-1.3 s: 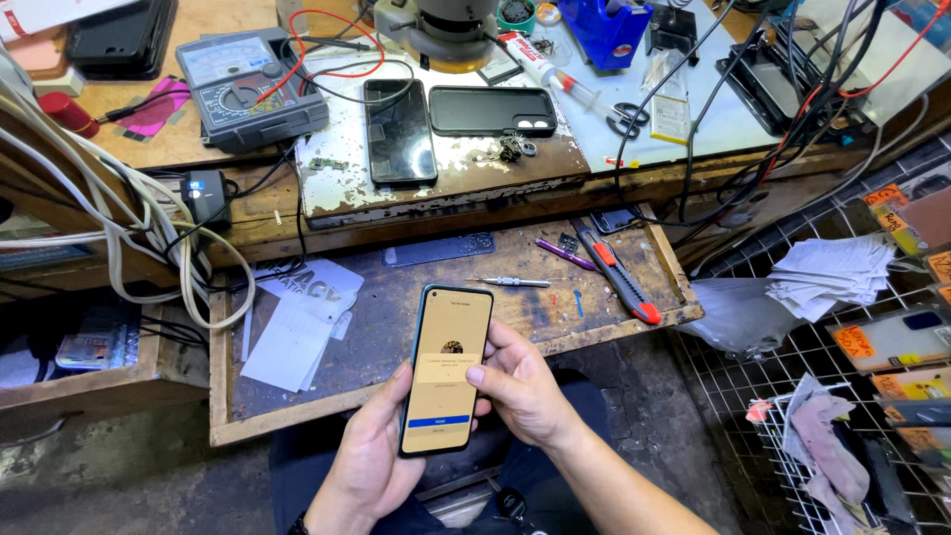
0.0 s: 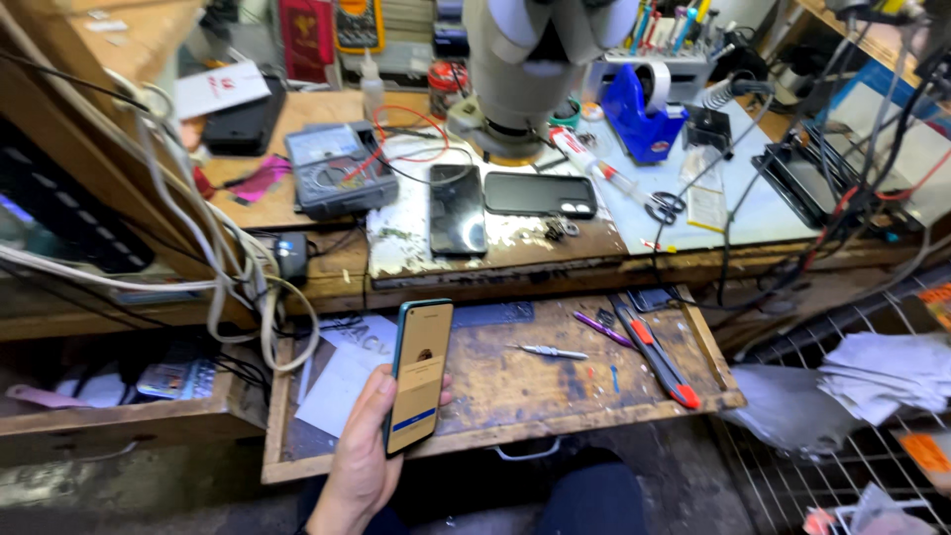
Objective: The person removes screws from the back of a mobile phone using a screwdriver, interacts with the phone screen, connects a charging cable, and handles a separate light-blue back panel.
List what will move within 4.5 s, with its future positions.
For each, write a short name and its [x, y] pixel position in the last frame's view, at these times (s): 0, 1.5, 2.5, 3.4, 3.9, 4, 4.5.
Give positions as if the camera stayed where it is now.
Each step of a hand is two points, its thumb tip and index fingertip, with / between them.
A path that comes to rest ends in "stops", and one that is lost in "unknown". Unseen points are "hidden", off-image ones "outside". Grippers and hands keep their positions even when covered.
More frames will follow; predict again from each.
teal smartphone: [418, 376] [451, 417] [441, 468] [451, 464] stops
left hand: [385, 380]/[423, 370] [467, 440]/[443, 380] [455, 478]/[424, 394] [471, 479]/[427, 375] [489, 491]/[433, 379] stops
right hand: [502, 482]/[494, 436] [485, 378]/[480, 338] [583, 356]/[579, 339] [504, 409]/[497, 397] [466, 414]/[463, 404] [465, 412]/[464, 403] [483, 423]/[472, 408]

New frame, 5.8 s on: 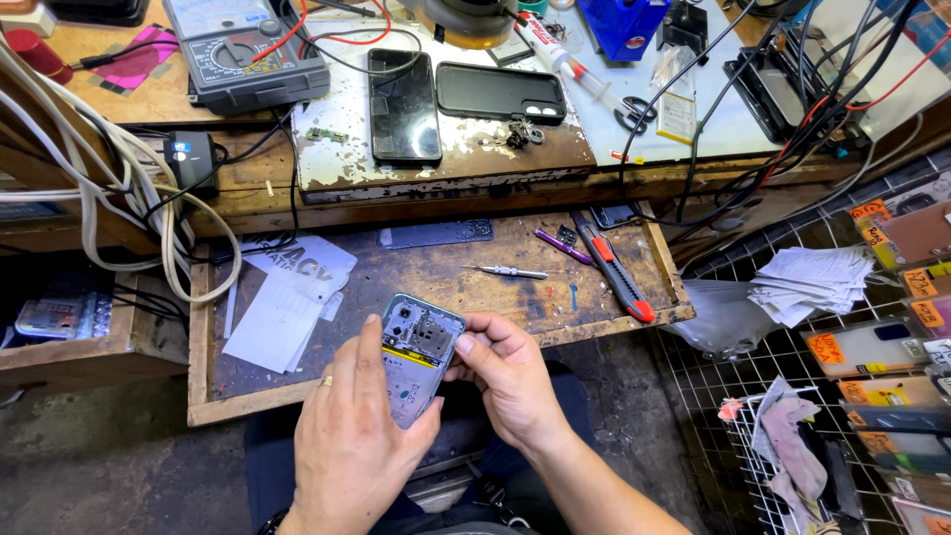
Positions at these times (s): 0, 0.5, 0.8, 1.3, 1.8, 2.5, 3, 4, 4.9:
teal smartphone: [409, 377] [416, 390] [419, 393] [412, 400] [363, 404] [359, 383] [394, 364] [400, 365] [404, 368]
left hand: [435, 408]/[367, 317] [440, 425]/[383, 326] [442, 430]/[384, 328] [434, 431]/[377, 334] [398, 421]/[321, 339] [391, 402]/[327, 328] [401, 402]/[387, 306] stops
right hand: [463, 339]/[450, 322] [444, 342]/[438, 325] [447, 344]/[444, 330] [444, 351]/[439, 336] [534, 306]/[531, 293] [488, 305]/[489, 299] [479, 307]/[482, 303] [435, 342]/[434, 330] [510, 277]/[510, 259]

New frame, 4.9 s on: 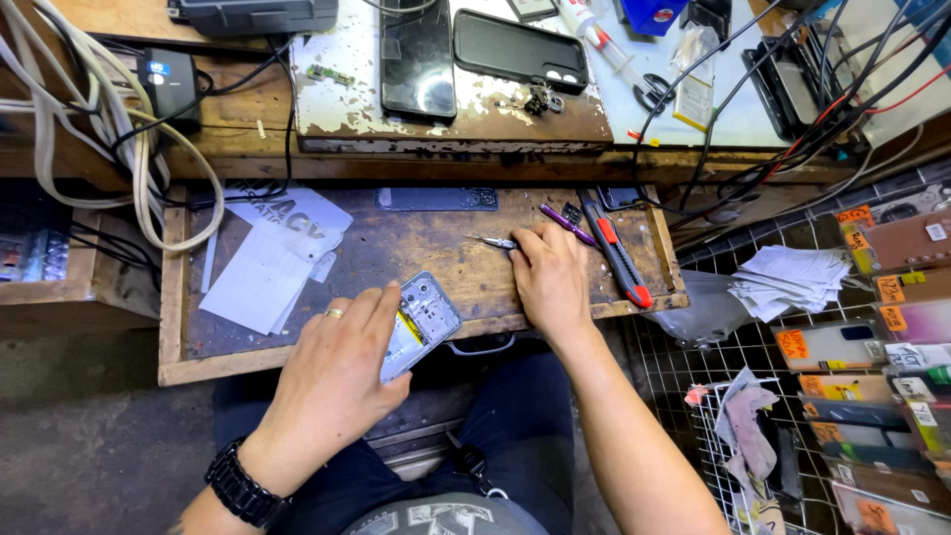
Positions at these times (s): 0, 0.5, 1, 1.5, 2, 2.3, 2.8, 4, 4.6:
small silver screwdriver: [505, 244] [521, 276] [526, 297] [512, 302] [504, 304] [504, 305] [485, 308] hidden hidden
left hand: [399, 377]/[392, 276] [404, 378]/[398, 286] [406, 379]/[403, 284] [407, 381]/[401, 288] [406, 379]/[400, 289] [406, 379]/[400, 290] [403, 379]/[399, 288] [399, 381]/[399, 296] [400, 380]/[404, 286]
right hand: [515, 251]/[517, 232] [532, 288]/[531, 271] [537, 301]/[553, 270] [519, 305]/[533, 278] [514, 308]/[526, 281] [511, 310]/[522, 282] [489, 309]/[498, 286] [452, 308]/[473, 304] [456, 308]/[466, 298]

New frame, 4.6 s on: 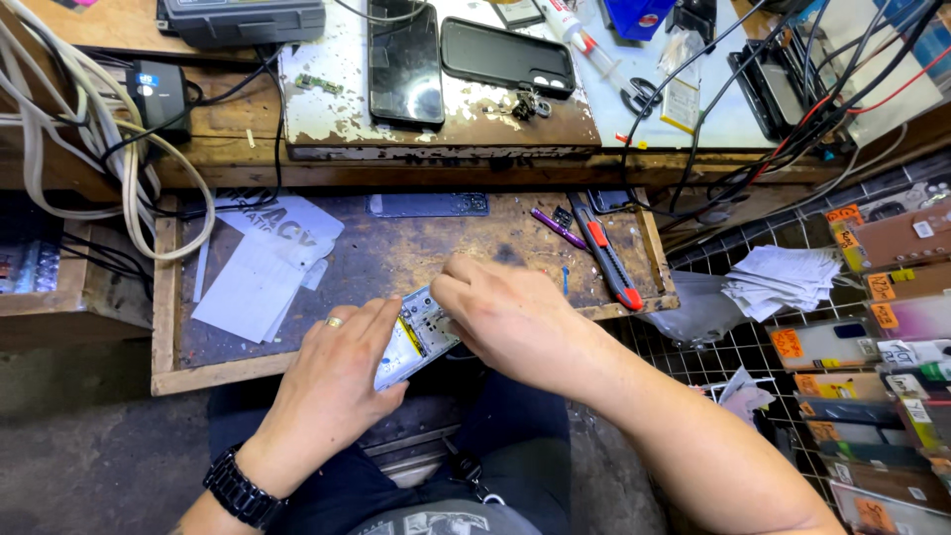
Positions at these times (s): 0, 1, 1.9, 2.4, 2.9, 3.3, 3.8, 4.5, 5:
teal smartphone: [404, 345] [393, 329] [385, 313] [398, 322] [396, 326] [398, 317] [406, 334] [384, 305] [374, 307]
small silver screwdriver: hidden [546, 270] [532, 307] stops
left hand: [396, 385]/[398, 292] [416, 366]/[384, 275] [340, 303]/[409, 271] [351, 306]/[414, 291] [351, 313]/[421, 286] [334, 295]/[413, 274] [337, 311]/[416, 300] [383, 338]/[352, 299] [377, 341]/[337, 296]
right hand: [450, 312]/[459, 302] [526, 279]/[531, 269] [550, 276]/[550, 264] [426, 388]/[430, 330] [432, 383]/[444, 324] [445, 393]/[455, 356] [460, 389]/[475, 363] [473, 339]/[474, 316] [467, 347]/[463, 303]

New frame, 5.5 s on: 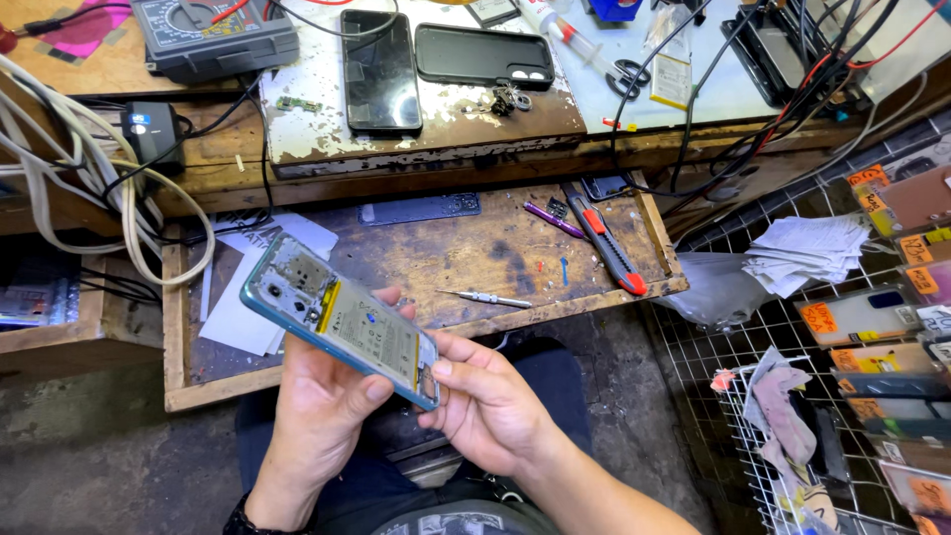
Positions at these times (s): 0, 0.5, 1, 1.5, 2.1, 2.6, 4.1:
teal smartphone: [345, 320] [357, 327] [388, 327] [396, 327] [417, 354] [421, 356] [416, 394]
left hand: [386, 381]/[348, 289] [392, 367]/[353, 285] [422, 368]/[376, 292] [418, 379]/[342, 299] [425, 399]/[368, 324] [432, 406]/[372, 326] [392, 397]/[422, 380]
right hand: [441, 359]/[406, 338] [437, 380]/[427, 349] [437, 382]/[424, 345] [466, 347]/[456, 310] [471, 334]/[467, 300] [473, 332]/[471, 294] [456, 353]/[460, 328]

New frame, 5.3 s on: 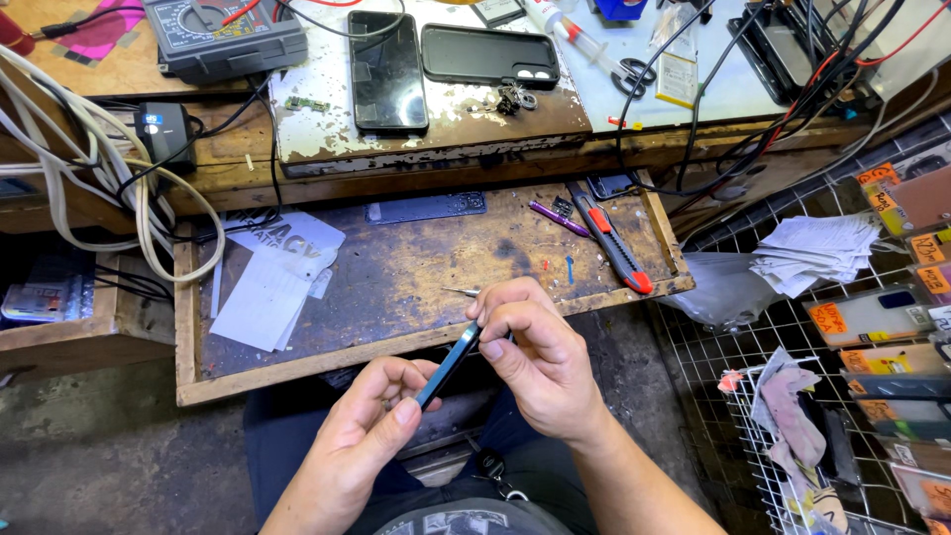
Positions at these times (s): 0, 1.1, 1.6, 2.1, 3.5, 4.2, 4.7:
teal smartphone: [440, 374] [413, 387] [416, 378] [404, 360] [403, 373] [412, 375] [414, 377]
left hand: [415, 406]/[429, 391] [379, 358]/[433, 349] [355, 336]/[422, 347] [333, 335]/[387, 342] [353, 366]/[410, 356] [362, 371]/[401, 343] [367, 370]/[413, 345]
right hand: [481, 348]/[486, 343] [465, 355]/[455, 313] [477, 334]/[468, 306] [463, 321]/[456, 303] [456, 330]/[449, 301] [462, 334]/[455, 302] [461, 339]/[455, 306]

